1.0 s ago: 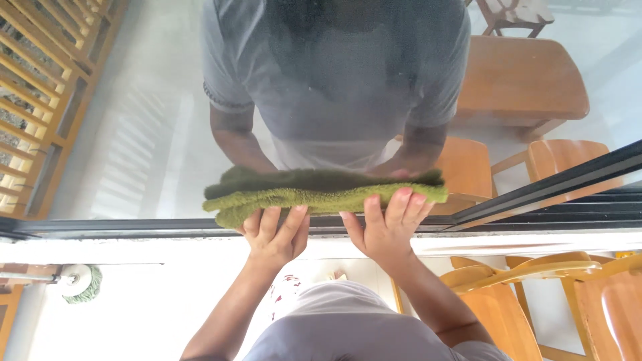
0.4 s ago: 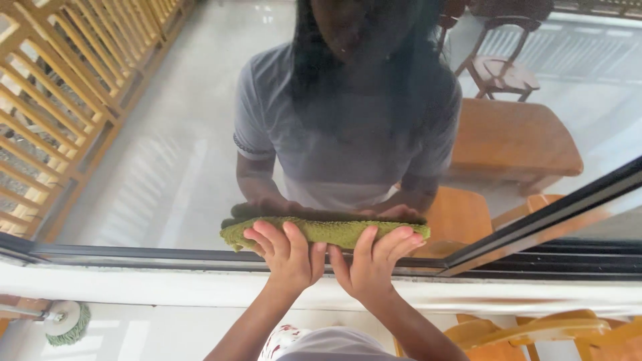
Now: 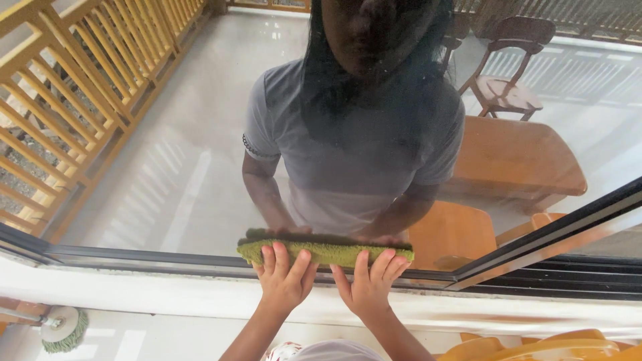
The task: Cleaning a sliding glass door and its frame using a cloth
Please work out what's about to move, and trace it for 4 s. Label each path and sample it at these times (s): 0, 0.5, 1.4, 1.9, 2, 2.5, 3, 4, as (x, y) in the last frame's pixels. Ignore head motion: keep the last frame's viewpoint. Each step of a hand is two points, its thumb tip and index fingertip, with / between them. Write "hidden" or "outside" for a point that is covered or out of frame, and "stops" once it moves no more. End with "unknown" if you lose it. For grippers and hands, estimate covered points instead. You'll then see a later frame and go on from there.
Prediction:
green cleaning cloth: (326, 254) (288, 225) (283, 229) (299, 259) (304, 255) (319, 251) (321, 258) (421, 241)
left hand: (317, 263)/(305, 247) (260, 233)/(262, 212) (255, 243)/(244, 216) (280, 269)/(273, 248) (280, 265)/(273, 242) (293, 263)/(290, 241) (296, 267)/(287, 249) (377, 285)/(387, 266)
right hand: (332, 268)/(366, 250) (295, 243)/(342, 210) (284, 248)/(334, 218) (304, 271)/(339, 250) (305, 267)/(345, 242) (324, 266)/(370, 242) (328, 273)/(359, 248) (416, 251)/(480, 231)

